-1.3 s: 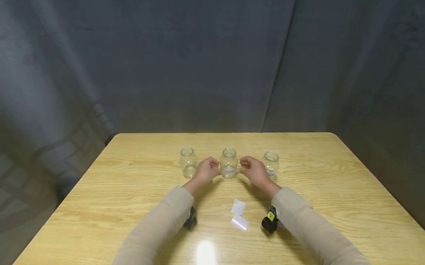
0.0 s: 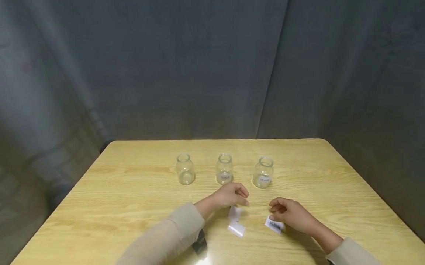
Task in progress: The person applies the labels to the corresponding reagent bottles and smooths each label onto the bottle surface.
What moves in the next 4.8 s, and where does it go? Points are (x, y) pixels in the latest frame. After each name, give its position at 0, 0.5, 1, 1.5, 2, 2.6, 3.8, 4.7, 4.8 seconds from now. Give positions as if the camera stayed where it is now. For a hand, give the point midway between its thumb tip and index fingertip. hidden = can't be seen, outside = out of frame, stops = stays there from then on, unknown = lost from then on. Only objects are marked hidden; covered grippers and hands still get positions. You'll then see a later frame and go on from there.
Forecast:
white adhesive label with writing: (274, 225) (273, 224) (273, 222) (271, 213) (261, 197) (255, 193) (252, 195) (247, 192) (245, 191)
left hand: (251, 202) (262, 216) (264, 214) (266, 208) (260, 196) (253, 188) (247, 193) (242, 192) (243, 191)
right hand: (271, 214) (276, 227) (277, 227) (275, 210) (266, 195) (258, 191) (253, 193) (256, 190) (256, 190)

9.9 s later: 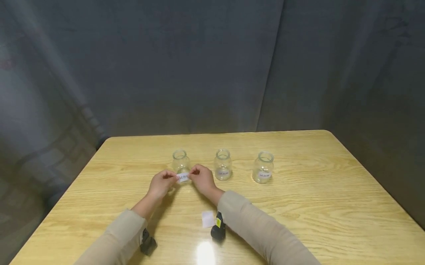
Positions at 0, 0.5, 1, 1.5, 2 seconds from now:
right hand: (190, 176) (188, 173) (188, 171) (187, 168) (188, 167)

